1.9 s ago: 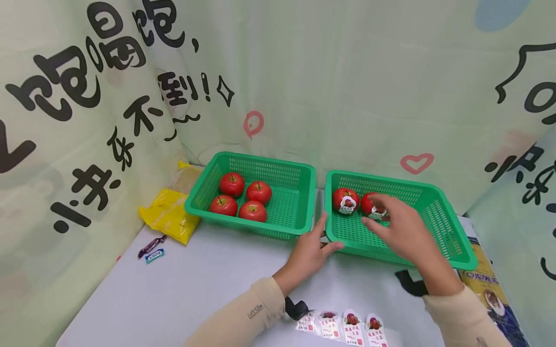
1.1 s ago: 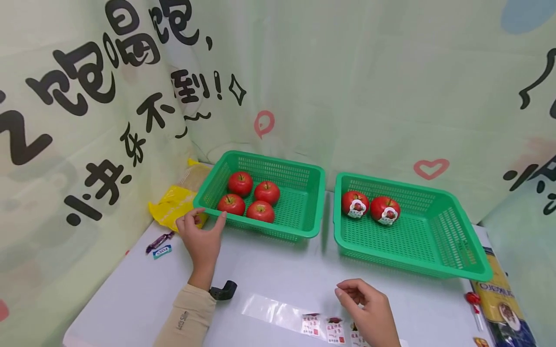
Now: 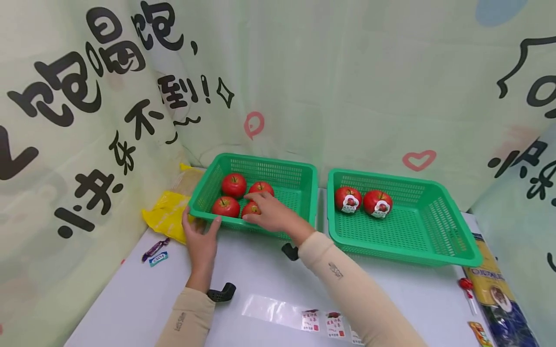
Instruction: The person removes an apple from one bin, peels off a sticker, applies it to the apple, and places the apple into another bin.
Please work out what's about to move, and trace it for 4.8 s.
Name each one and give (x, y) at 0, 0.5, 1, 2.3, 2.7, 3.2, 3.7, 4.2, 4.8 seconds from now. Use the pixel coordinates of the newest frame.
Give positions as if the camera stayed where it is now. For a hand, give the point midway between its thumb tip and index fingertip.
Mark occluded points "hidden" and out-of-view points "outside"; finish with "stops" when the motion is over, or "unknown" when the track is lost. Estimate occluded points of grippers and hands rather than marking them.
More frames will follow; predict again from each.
red apple: (252, 209) (251, 213) (264, 206) (322, 272) (318, 272) stops
left hand: (212, 210) (213, 210) (213, 210) (290, 286) stops
right hand: (255, 207) (257, 208) (267, 202) (326, 267) (322, 267) (323, 266) (324, 266) (323, 266) (323, 302)

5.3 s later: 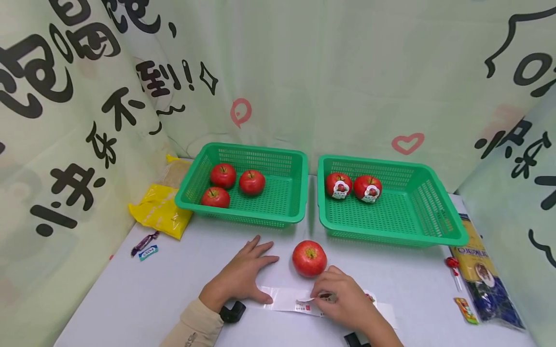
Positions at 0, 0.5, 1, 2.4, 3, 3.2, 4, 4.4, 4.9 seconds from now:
white fruit label sticker: (307, 303) (325, 301) (332, 289) (317, 274) (311, 269) (310, 270) (303, 278) (302, 277) (307, 273)
left hand: (283, 276) (283, 277) (290, 265) (306, 248) (306, 249) (307, 250) (310, 256) (314, 262) (315, 263)
right hand: (319, 296) (335, 287) (342, 278) (325, 263) (318, 258) stops

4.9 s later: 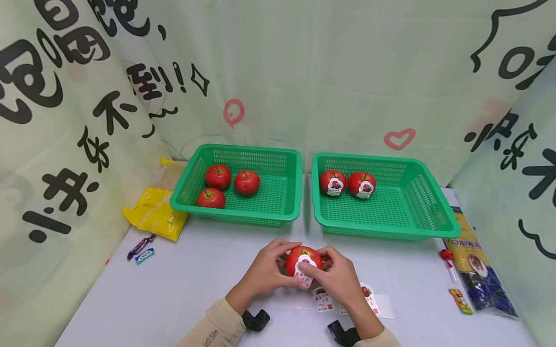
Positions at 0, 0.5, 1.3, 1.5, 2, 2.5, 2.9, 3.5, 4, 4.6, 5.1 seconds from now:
red apple: (303, 263) (302, 260) (305, 262) (303, 261) (303, 262) (311, 263) (352, 254) (396, 192) stops
white fruit label sticker: (304, 271) (303, 267) (308, 266) (304, 266) (305, 267) (312, 270) (362, 265) (398, 197) stops
left hand: (311, 261) (308, 259) (311, 260) (310, 260) (310, 262) (315, 260) (323, 215) (329, 208) stops
right hand: (312, 258) (313, 253) (312, 257) (312, 257) (310, 257) (318, 257) (365, 245) (401, 189) (395, 189) (399, 193) (371, 198)

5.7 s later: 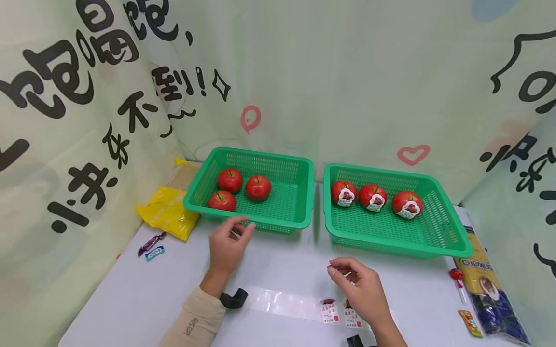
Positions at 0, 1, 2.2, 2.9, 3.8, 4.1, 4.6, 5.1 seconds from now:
red apple: (258, 188) (258, 188) (256, 192) (268, 197) (322, 279) (315, 271) (311, 270) (309, 268)
left hand: (259, 222) (210, 203) (211, 205) (212, 204) (203, 210) (203, 218) (275, 259) (277, 286)
right hand: (335, 264) (327, 240) (259, 193) (270, 194) (323, 277) (319, 268) (315, 268) (315, 265)

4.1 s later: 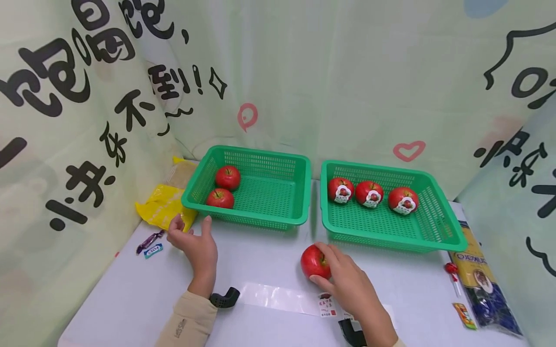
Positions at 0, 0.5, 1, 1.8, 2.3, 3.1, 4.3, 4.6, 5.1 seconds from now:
red apple: (316, 262) (312, 262) (310, 260) (311, 261) (311, 261) (311, 261) (306, 259) stops
white fruit label sticker: (327, 306) (327, 306) (327, 306) (327, 306) (328, 305) (343, 313) (321, 277) (318, 271) (315, 269)
left hand: (203, 214) (276, 252) (279, 279) (279, 279) (280, 280) (280, 281) (314, 253) (310, 250) (307, 248)
right hand: (319, 259) (316, 259) (315, 257) (317, 280) (335, 293) (354, 310) (327, 268) (323, 261) (322, 259)

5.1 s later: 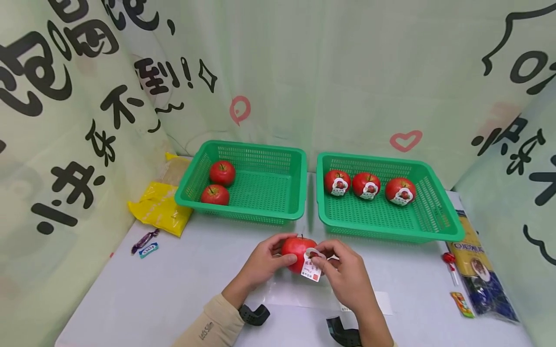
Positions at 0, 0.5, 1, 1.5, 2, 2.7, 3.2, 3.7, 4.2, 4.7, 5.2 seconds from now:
red apple: (299, 254) (300, 257) (300, 258) (301, 259) (304, 257) (306, 260) (308, 263) (308, 262) (309, 263) (311, 262) (348, 269)
white fruit label sticker: (312, 265) (310, 266) (311, 266) (311, 265) (309, 264) (308, 267) (310, 270) (309, 268) (312, 267) (315, 265) (361, 285)
left hand: (305, 244) (306, 244) (308, 246) (307, 246) (306, 246) (314, 258) (317, 263) (317, 262) (316, 261) (316, 261) (327, 212)
right hand: (319, 254) (318, 255) (319, 254) (318, 252) (316, 247) (316, 252) (316, 254) (316, 255) (317, 256) (318, 258) (354, 258)

